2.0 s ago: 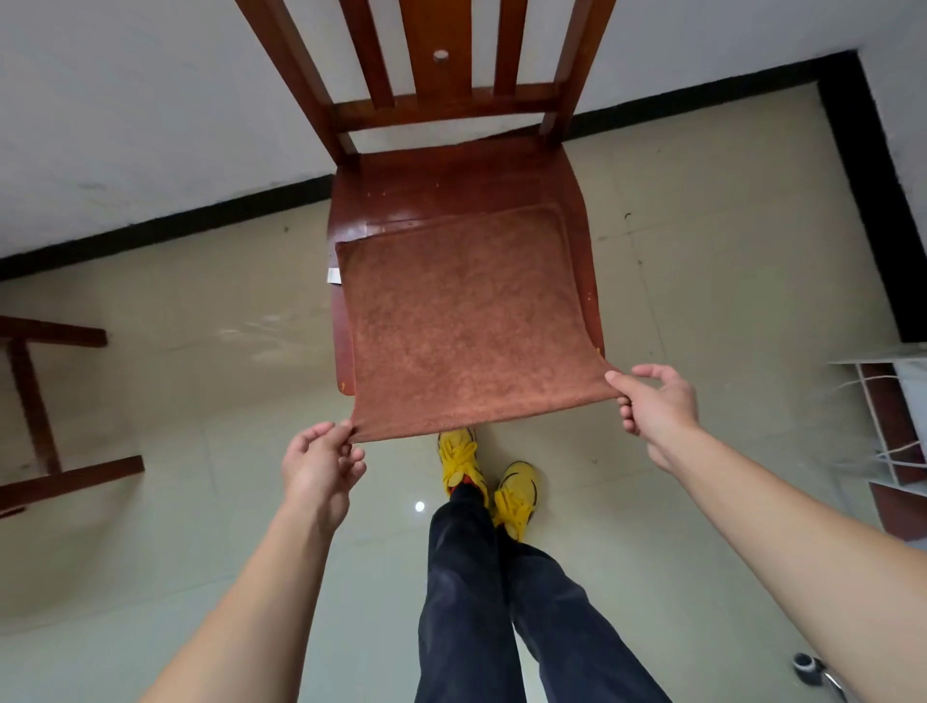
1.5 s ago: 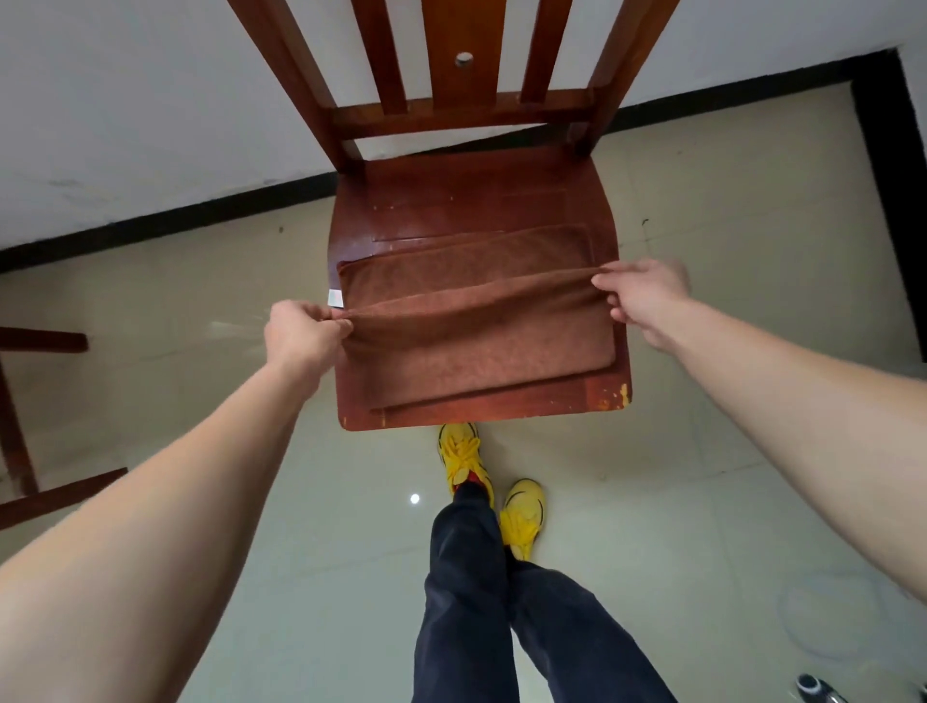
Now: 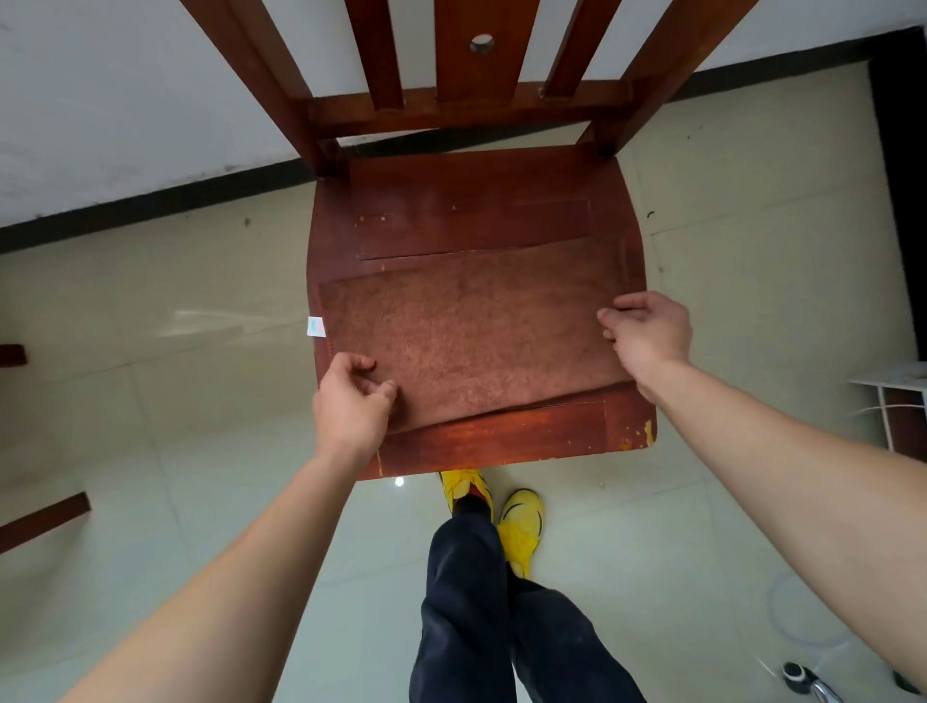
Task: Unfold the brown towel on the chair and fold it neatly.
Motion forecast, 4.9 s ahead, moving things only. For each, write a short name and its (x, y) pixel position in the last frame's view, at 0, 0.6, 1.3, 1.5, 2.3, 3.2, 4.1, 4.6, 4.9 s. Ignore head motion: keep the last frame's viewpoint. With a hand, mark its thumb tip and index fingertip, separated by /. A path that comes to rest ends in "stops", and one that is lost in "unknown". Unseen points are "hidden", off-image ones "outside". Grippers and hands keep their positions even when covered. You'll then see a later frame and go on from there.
brown towel: (481, 333) (483, 341) (482, 333) (481, 334) (404, 355) (404, 356) (468, 339) (430, 350) (437, 361)
left hand: (388, 383)/(376, 368) (367, 427)/(345, 436) (482, 364)/(454, 265) (475, 355)/(440, 273) (294, 413)/(296, 402) (385, 358)/(351, 287) (442, 365)/(447, 332) (412, 305)/(396, 285) (383, 325)/(389, 293)
right hand: (601, 311)/(610, 305) (639, 366)/(648, 360) (576, 323)/(603, 312) (576, 325)/(592, 302) (367, 384)/(368, 337) (444, 306)/(442, 281) (495, 345)/(519, 319) (449, 428)/(441, 369) (454, 449)/(456, 426)

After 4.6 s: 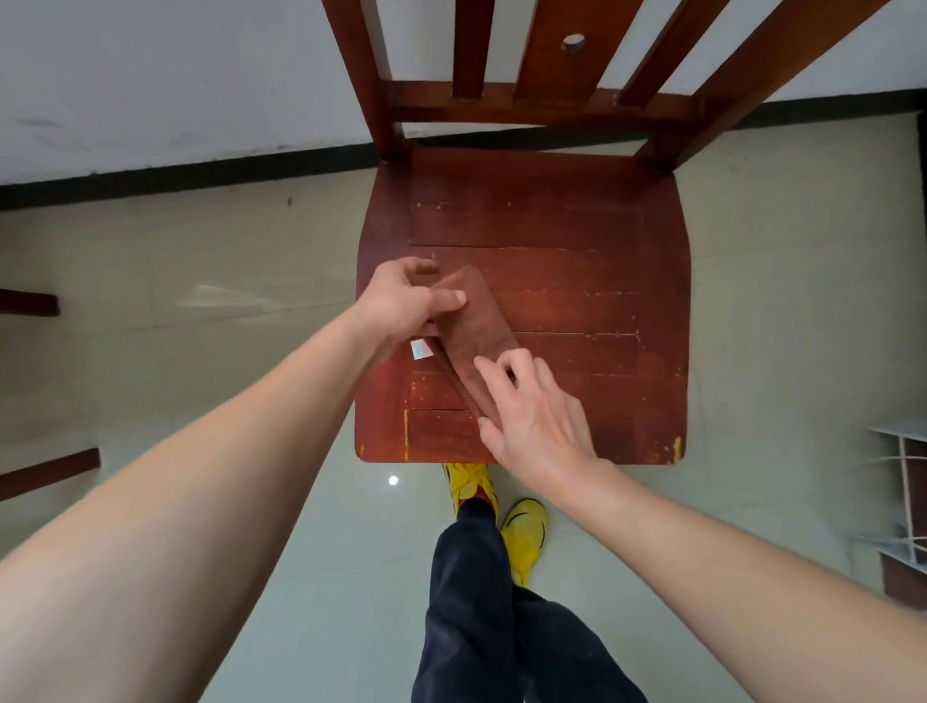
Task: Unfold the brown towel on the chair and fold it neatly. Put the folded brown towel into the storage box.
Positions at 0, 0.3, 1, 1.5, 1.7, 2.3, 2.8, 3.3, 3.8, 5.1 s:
brown towel: (475, 341) (480, 352) (489, 414) (869, 677) outside hidden hidden hidden hidden hidden
left hand: (465, 294)/(448, 273) (432, 311)/(440, 280) (432, 399)/(454, 366) (723, 586)/(772, 539) outside unknown
right hand: (485, 419)/(484, 360) (487, 442)/(491, 419) (515, 443)/(530, 403) outside/(898, 644) outside unknown

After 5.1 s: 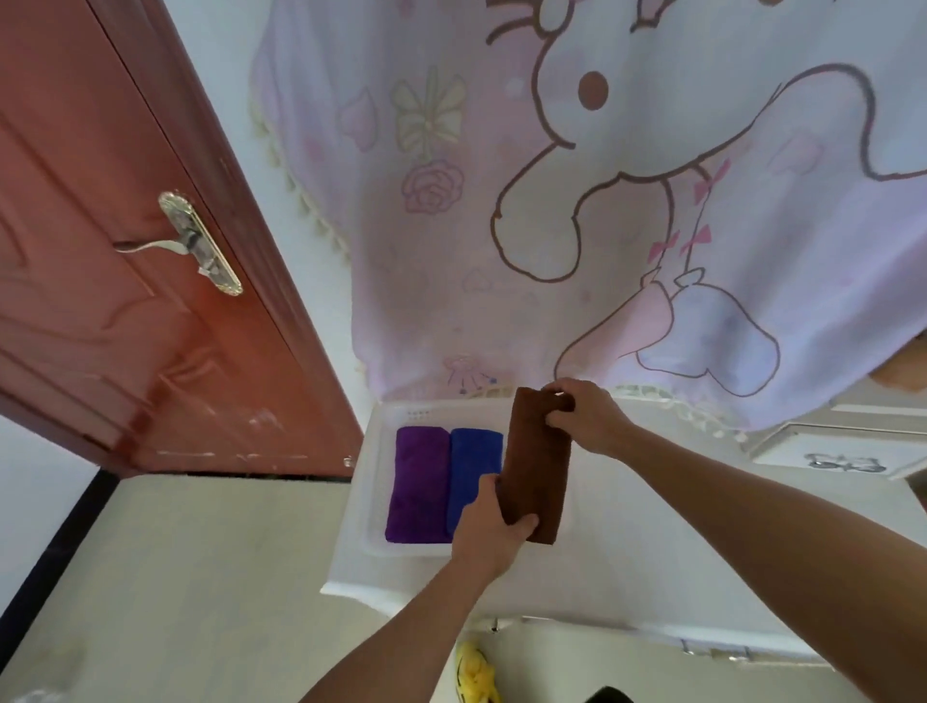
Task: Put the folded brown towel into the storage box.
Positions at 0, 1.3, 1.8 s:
left hand: (539, 513)/(506, 477) (515, 508)/(516, 515) (376, 518)/(359, 473)
right hand: (547, 416)/(542, 393) (529, 457)/(517, 444) (480, 553)/(483, 535)

